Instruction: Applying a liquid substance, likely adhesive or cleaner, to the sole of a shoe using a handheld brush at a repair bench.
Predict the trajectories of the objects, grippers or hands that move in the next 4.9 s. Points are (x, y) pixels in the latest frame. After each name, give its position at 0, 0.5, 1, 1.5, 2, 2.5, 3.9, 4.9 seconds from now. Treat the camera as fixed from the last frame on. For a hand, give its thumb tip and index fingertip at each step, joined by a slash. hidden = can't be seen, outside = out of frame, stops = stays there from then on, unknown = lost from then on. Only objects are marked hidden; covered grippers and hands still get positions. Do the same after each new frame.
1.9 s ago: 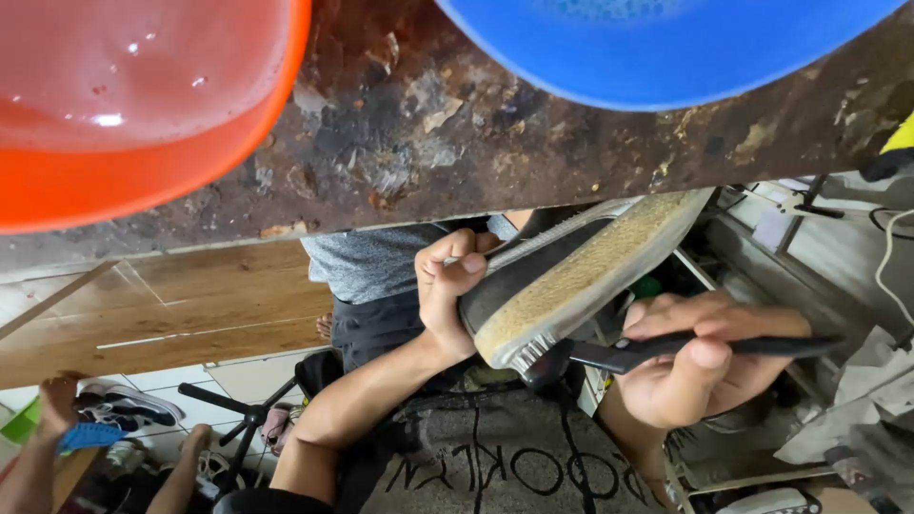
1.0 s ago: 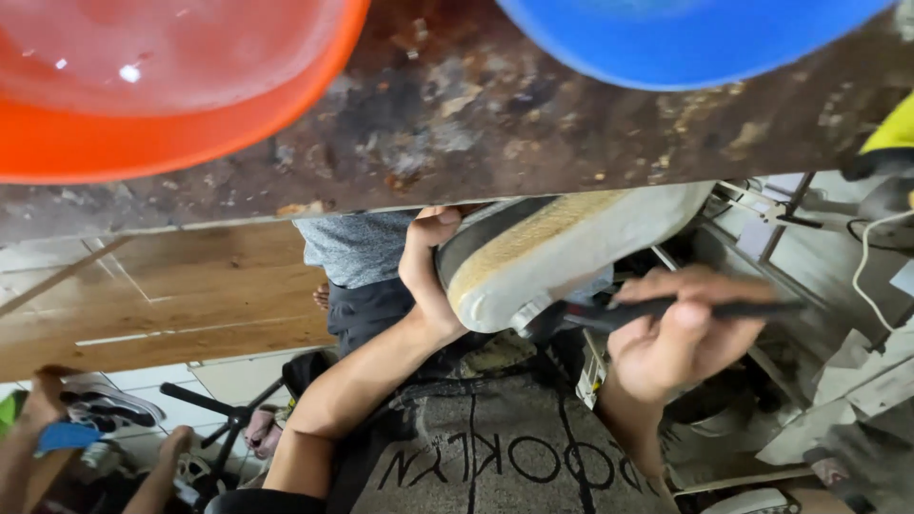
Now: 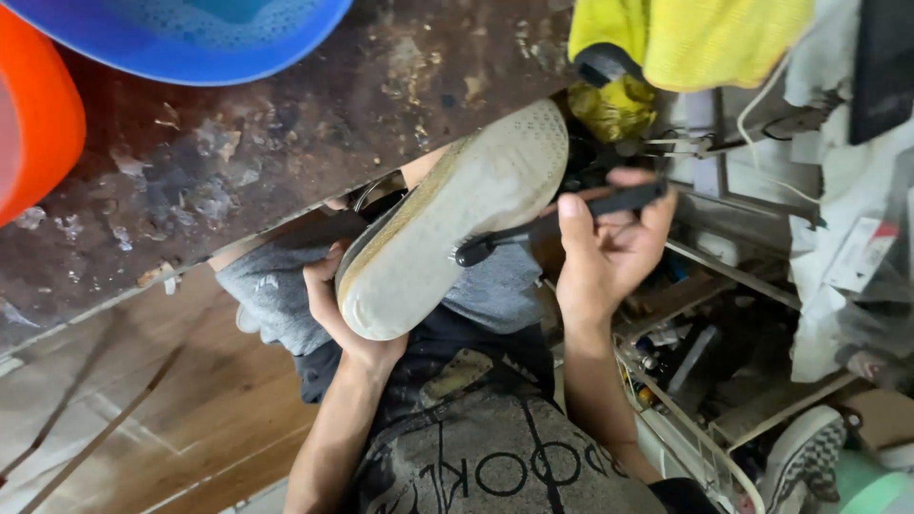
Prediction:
black sneaker with white sole: (450, 221) (453, 230) (450, 231) (454, 254) (461, 245) (462, 255) (476, 249) (461, 251)
black long-handled brush: (563, 218) (553, 232) (564, 216) (613, 233) (560, 263) (589, 226) (550, 255) (562, 243)
left hand: (336, 245)/(355, 259) (339, 259)/(352, 272) (340, 263)/(347, 288) (357, 298)/(364, 323) (366, 295)/(380, 294) (369, 307)/(389, 300) (367, 276)/(369, 306) (351, 277)/(368, 294)
right hand: (576, 196)/(625, 176) (552, 207)/(577, 197) (576, 199)/(586, 203) (625, 214)/(640, 218) (565, 247)/(580, 241) (598, 207)/(639, 194) (555, 247)/(574, 233) (573, 223)/(595, 215)

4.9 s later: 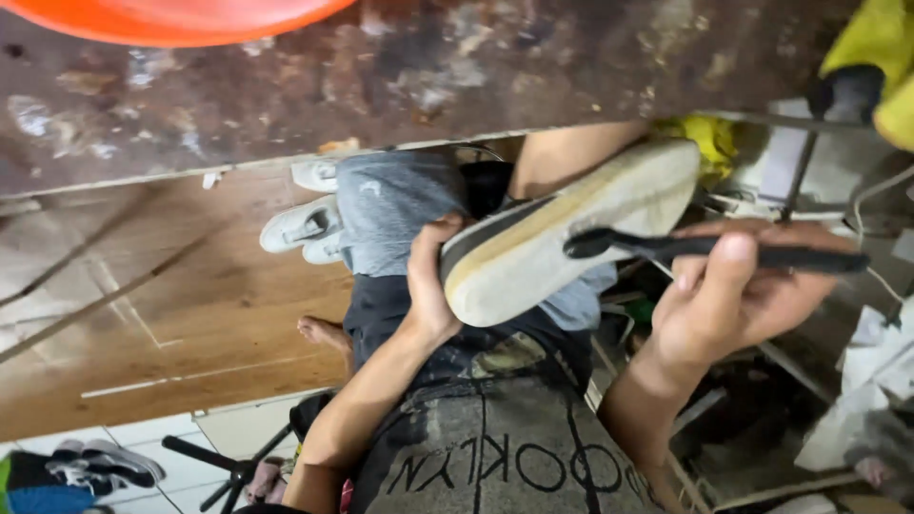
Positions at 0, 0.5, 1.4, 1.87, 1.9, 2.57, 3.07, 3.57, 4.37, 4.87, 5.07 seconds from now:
black sneaker with white sole: (568, 231) (573, 226) (566, 221) (580, 237) (582, 237) (587, 239) (577, 243) (577, 251) (586, 239) (583, 245) (577, 243)
black long-handled brush: (714, 250) (703, 246) (680, 242) (744, 267) (747, 274) (782, 222) (716, 229) (701, 233) (782, 243) (714, 252) (746, 234)
left hand: (449, 223)/(459, 245) (450, 217)/(459, 247) (444, 217)/(451, 242) (463, 234)/(469, 271) (466, 234)/(469, 272) (479, 227)/(465, 260) (480, 225)/(486, 247) (480, 228)/(480, 265) (473, 221)/(465, 256) (476, 228)/(490, 261) (464, 237)/(485, 257)
right hand: (743, 232)/(762, 232) (763, 242)/(749, 258) (708, 228)/(724, 233) (781, 250)/(782, 256) (781, 255)/(779, 260) (793, 214)/(801, 216) (763, 211)/(799, 204) (748, 242)/(727, 282) (815, 241)/(830, 237) (764, 228)/(769, 228) (771, 221)/(773, 221)

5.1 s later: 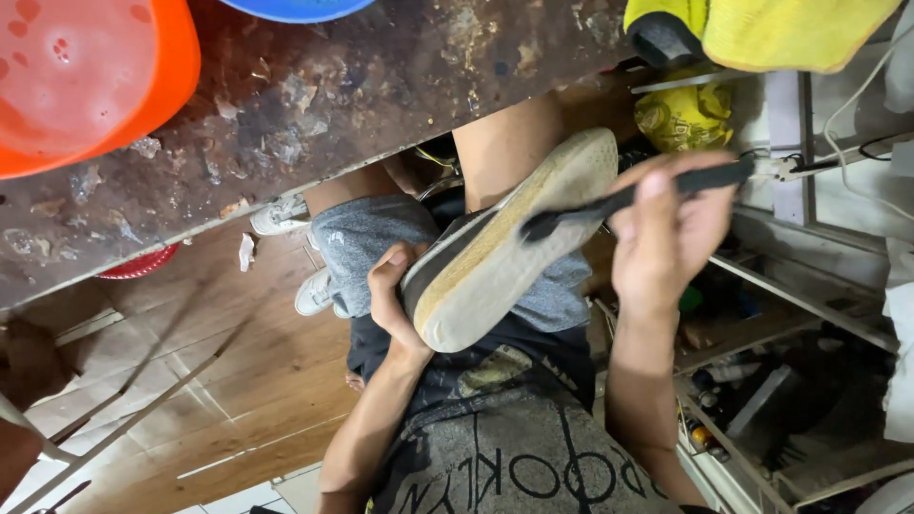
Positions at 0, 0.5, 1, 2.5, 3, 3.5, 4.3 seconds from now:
black long-handled brush: (637, 196) (647, 178) (621, 224) (603, 220) (602, 235) (618, 227) (624, 269)
left hand: (398, 260)/(425, 275) (436, 296)/(412, 263) (405, 256)/(412, 282) (396, 268)/(419, 285) (399, 266)/(408, 298) (406, 283)/(407, 295) (408, 267)/(411, 296)
right hand: (652, 178)/(660, 177) (652, 171)/(664, 163) (641, 202)/(657, 200) (635, 181)/(647, 177) (625, 203)/(644, 191) (623, 214)/(635, 210) (616, 266)/(636, 260)

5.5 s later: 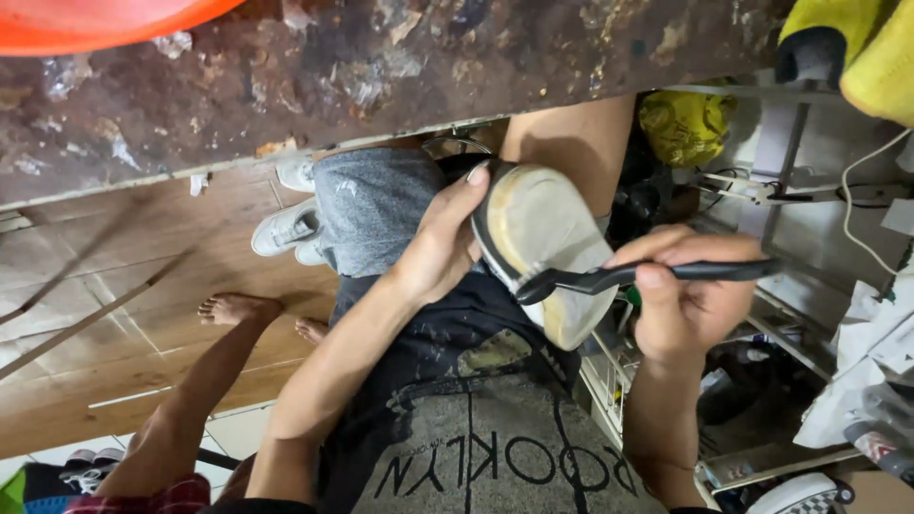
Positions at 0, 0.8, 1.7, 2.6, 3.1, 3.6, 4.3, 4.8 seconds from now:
black sneaker with white sole: (546, 253) (479, 282) (481, 300) (439, 319) (428, 314) (432, 309) (438, 312) (438, 315)
black long-handled brush: (647, 273) (714, 242) (639, 286) (526, 271) (503, 280) (548, 225) (515, 273) (509, 281)
left hand: (485, 179)/(521, 192) (565, 162)/(563, 186) (571, 200)/(581, 211) (489, 191)/(500, 220) (466, 191)/(498, 215) (474, 190)/(510, 204) (481, 192)/(513, 203) (485, 191)/(508, 222)
right hand: (657, 257)/(681, 250) (698, 232)/(710, 237) (625, 277)/(641, 265) (508, 254)/(529, 246) (495, 266)/(503, 252) (520, 224)/(530, 216) (506, 256)/(506, 258) (498, 263)/(503, 256)

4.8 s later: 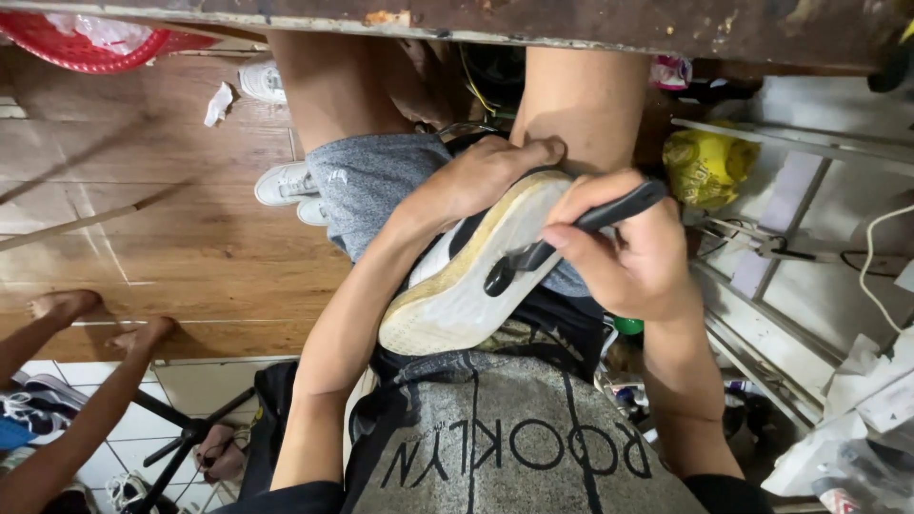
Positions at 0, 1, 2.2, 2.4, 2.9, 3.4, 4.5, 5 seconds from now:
black long-handled brush: (576, 230) (695, 228) (615, 246) (659, 219) (583, 271) (573, 276) (626, 233) (600, 250)
left hand: (559, 143)/(564, 188) (574, 157)/(578, 171) (575, 150)/(572, 199) (577, 150)/(552, 198) (578, 150)/(548, 206) (576, 148)/(553, 193) (566, 149)/(561, 188) (568, 147)/(560, 184)
right hand: (567, 210)/(577, 201) (659, 220)/(684, 225) (598, 233)/(615, 227) (632, 211)/(650, 209) (582, 248)/(598, 243) (572, 255)/(590, 248) (599, 220)/(604, 225) (579, 236)/(597, 234)

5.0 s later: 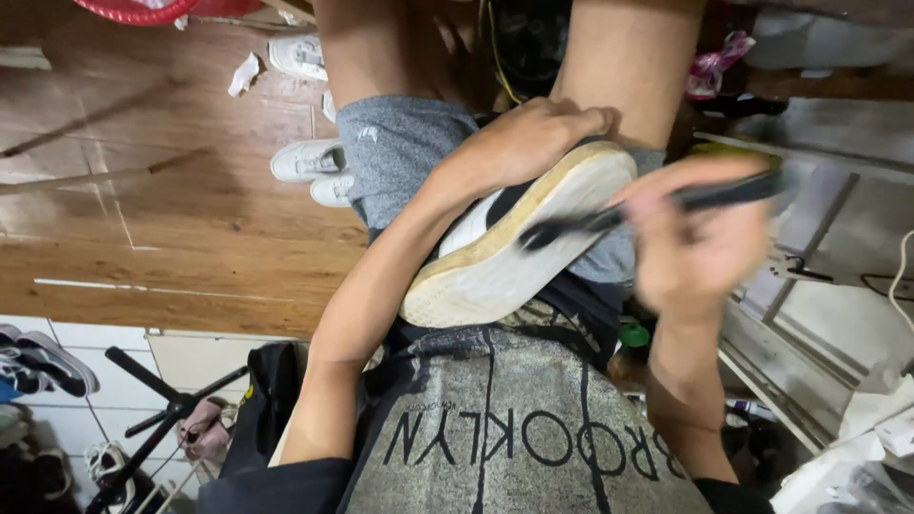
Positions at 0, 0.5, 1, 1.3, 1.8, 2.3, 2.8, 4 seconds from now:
black long-handled brush: (650, 207) (639, 197) (670, 185) (649, 192) (706, 150) (722, 184) (659, 235) (775, 225)
left hand: (620, 106)/(600, 155) (619, 104)/(584, 173) (621, 108)/(597, 170) (621, 107)/(582, 167) (619, 108)/(588, 170) (610, 108)/(605, 154) (610, 108)/(614, 127) (633, 138)/(593, 189)
right hand: (629, 189)/(647, 191) (653, 161)/(662, 163) (661, 166)/(681, 156) (648, 161)/(668, 155) (680, 132)/(701, 134) (706, 175)/(711, 177) (667, 208)/(672, 208) (770, 210)/(789, 206)

